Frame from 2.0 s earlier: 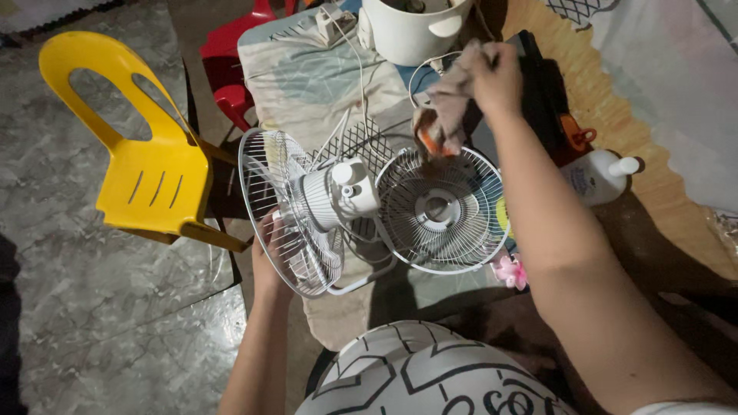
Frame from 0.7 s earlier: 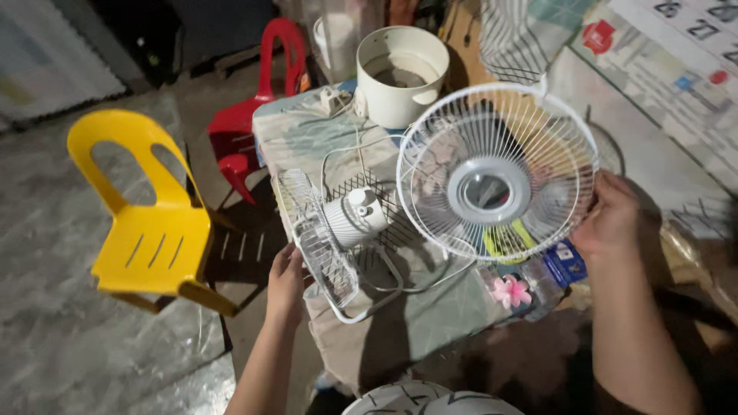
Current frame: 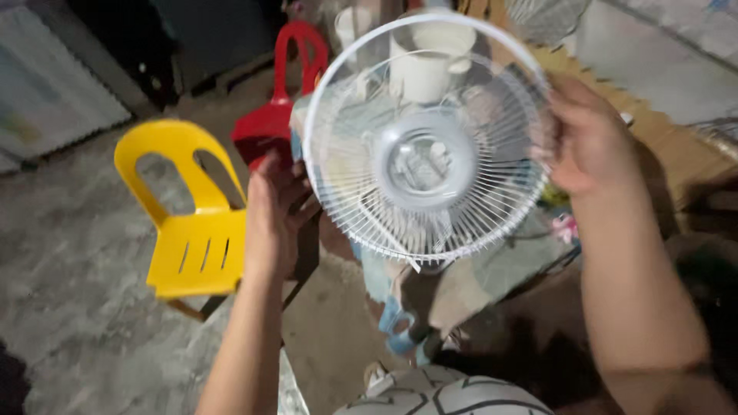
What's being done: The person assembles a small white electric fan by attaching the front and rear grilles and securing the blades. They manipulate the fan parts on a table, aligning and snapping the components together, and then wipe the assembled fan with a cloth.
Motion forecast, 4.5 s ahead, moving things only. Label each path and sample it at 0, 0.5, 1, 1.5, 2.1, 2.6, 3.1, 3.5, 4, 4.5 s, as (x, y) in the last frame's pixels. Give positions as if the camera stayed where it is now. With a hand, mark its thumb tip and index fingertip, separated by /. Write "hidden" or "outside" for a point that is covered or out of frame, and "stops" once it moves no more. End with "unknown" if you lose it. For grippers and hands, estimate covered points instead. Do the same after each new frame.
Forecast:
white front fan grille: (427, 141) (348, 210) (361, 215) (358, 218) (343, 202) (315, 142) (381, 116) (400, 108) (383, 107) (322, 143)
left hand: (267, 181)/(284, 162) (311, 221)/(340, 209) (334, 227)/(369, 219) (328, 227)/(364, 218) (327, 210)/(363, 202) (288, 191)/(315, 171) (293, 197)/(319, 186) (312, 202)/(329, 199) (302, 197)/(317, 200) (228, 191)/(251, 181)
right hand: (552, 100)/(528, 82) (342, 138)/(330, 134) (363, 157)/(363, 156) (365, 171)/(369, 163) (337, 127)/(344, 118) (395, 204)/(400, 197) (461, 191)/(455, 189) (478, 185)/(470, 170) (477, 166)/(470, 163) (412, 88)/(407, 105)

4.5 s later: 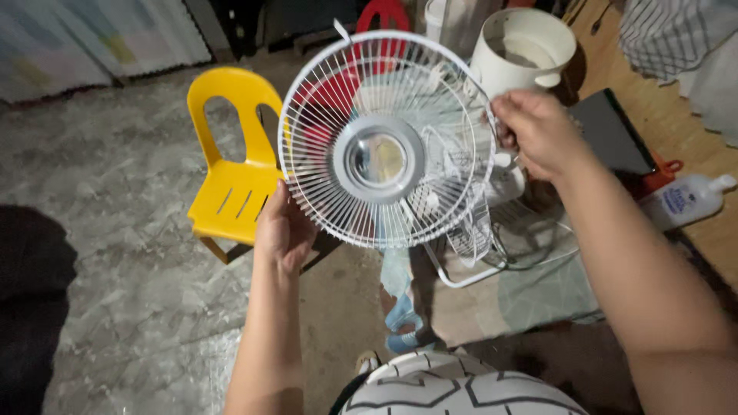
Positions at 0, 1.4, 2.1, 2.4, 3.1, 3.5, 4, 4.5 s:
white front fan grille: (385, 143) (444, 232) (439, 231) (430, 227) (408, 210) (410, 220) (404, 212) (416, 218)
left hand: (277, 178)/(302, 170) (361, 156)/(377, 166) (393, 153)/(396, 167) (396, 154)/(397, 162) (400, 157)/(404, 163) (403, 171)/(405, 176) (394, 160)/(398, 166) (404, 173)/(408, 173)
right hand: (496, 100)/(486, 117) (399, 148)/(395, 165) (525, 277)/(523, 284) (492, 299)/(503, 302) (447, 261)/(454, 262) (446, 271)/(452, 272) (448, 269)/(454, 268) (452, 269)/(455, 270)

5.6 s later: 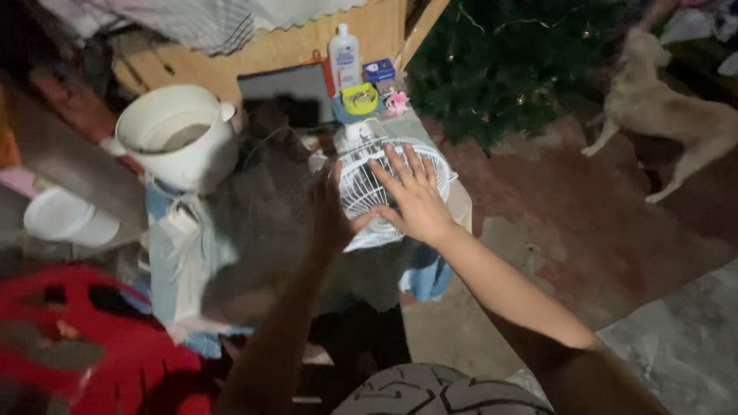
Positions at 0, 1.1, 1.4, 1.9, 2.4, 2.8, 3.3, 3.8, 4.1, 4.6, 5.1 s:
white front fan grille: (386, 205) (381, 197) (406, 179) (396, 165) (384, 166) (367, 157) (349, 165) (348, 141) (355, 132) (360, 152) (343, 163)
white fan body with rear grille and stand: (367, 144) (367, 144) (367, 144) (367, 144) (367, 144) (367, 144) (336, 131) (342, 113) (345, 109) (346, 130) (331, 135)
left hand: (377, 215)/(337, 165) (369, 215)/(336, 165) (369, 188)/(317, 176) (430, 152)/(384, 178) (427, 155)/(400, 189) (411, 150)/(378, 181) (399, 171)/(372, 187) (397, 160)/(379, 169) (412, 146)/(387, 154) (409, 144)/(384, 167) (396, 159)/(371, 175)
right hand: (377, 214)/(374, 165) (372, 214)/(345, 173) (384, 179)/(350, 163) (371, 169)/(338, 166) (335, 142)/(323, 157) (304, 124)/(298, 142) (274, 125)/(272, 142) (274, 108)/(279, 112) (279, 105)/(284, 108) (287, 130)/(284, 138) (274, 130)/(277, 148)

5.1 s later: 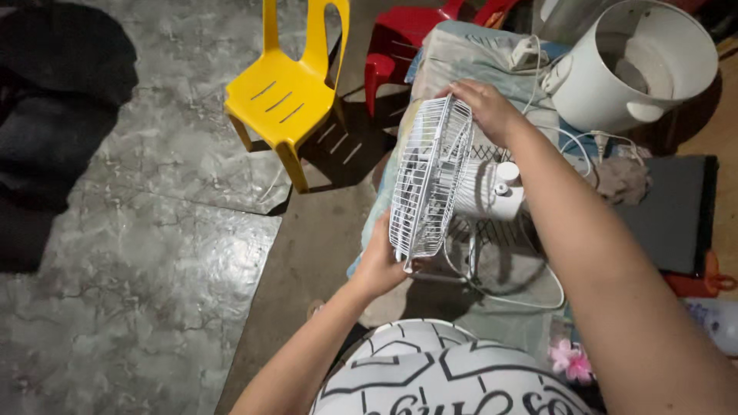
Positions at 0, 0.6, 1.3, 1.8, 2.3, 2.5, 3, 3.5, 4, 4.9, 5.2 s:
white front fan grille: (417, 179) (425, 169) (421, 164) (418, 169) (417, 170) (416, 167) (412, 169) (412, 170) (416, 188) stops
left hand: (423, 262)/(398, 213) (410, 260)/(399, 218) (405, 245)/(387, 214) (406, 258)/(388, 237) (412, 273)/(384, 218) (415, 273)/(388, 207) (419, 259)/(389, 208) (418, 256)/(389, 215) (430, 276)/(392, 209) (428, 270)/(395, 208) (429, 269)/(397, 208)
right hand: (454, 93)/(440, 104) (468, 72)/(458, 84) (460, 73)/(449, 84) (450, 79)/(440, 91) (446, 80)/(437, 91) (444, 78)/(436, 89) (440, 77)/(432, 86) (438, 80)/(430, 90) (451, 84)/(443, 96) (448, 118)/(443, 122) (453, 117)/(451, 119)

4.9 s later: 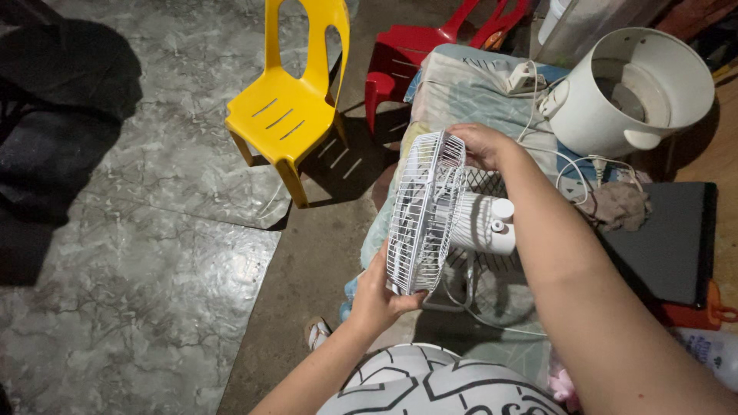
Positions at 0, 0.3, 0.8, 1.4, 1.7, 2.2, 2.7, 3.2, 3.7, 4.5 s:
white front fan grille: (414, 213) (416, 212) (418, 212) (424, 217) (425, 211) (429, 209) (425, 206) (402, 196) (410, 217) (415, 222)
white fan body with rear grille and stand: (466, 220) (468, 220) (473, 221) (483, 226) (481, 218) (480, 216) (476, 215) (459, 202) (473, 209) (476, 209)
left hand: (428, 294)/(393, 232) (429, 294)/(394, 232) (432, 297)/(395, 231) (438, 314)/(389, 226) (441, 296)/(397, 220) (440, 296)/(399, 218) (437, 295)/(392, 217) (362, 246)/(370, 204) (451, 169)/(435, 112) (457, 173)/(464, 141)
right hand: (442, 135)/(437, 138) (447, 134)/(446, 135) (450, 131)/(447, 143) (466, 112)/(450, 141) (447, 118)/(432, 141) (452, 108)/(439, 137) (448, 108)/(441, 135) (506, 112)/(495, 111) (429, 280)/(420, 282) (418, 224)/(408, 221)

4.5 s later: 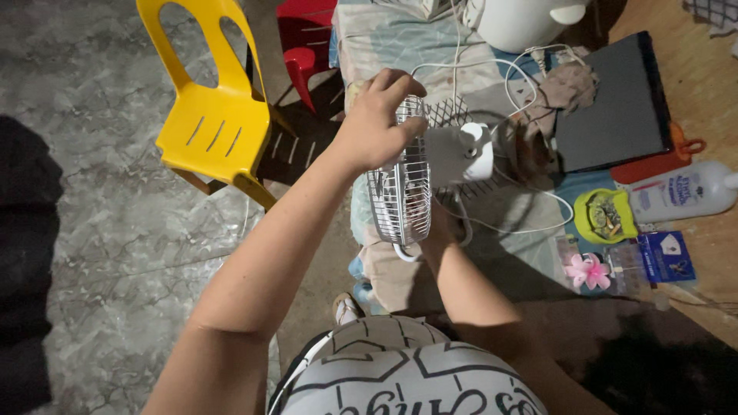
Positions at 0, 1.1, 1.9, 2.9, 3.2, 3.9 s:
white front fan grille: (389, 184) (393, 196) (399, 202) (417, 215) (407, 206) (371, 217)
white fan body with rear grille and stand: (445, 158) (437, 166) (440, 167) (469, 180) (464, 182) (440, 207)
left hand: (419, 126)/(419, 92) (416, 132)/(411, 104) (411, 139)/(401, 107) (461, 135)/(401, 79) (418, 116)/(377, 88) outside/(460, 408)
right hand: (402, 188)/(392, 187) (407, 192)/(397, 188) (423, 202)/(412, 195) (410, 281)/(413, 268) (411, 286)/(412, 268) (439, 292)/(441, 284)

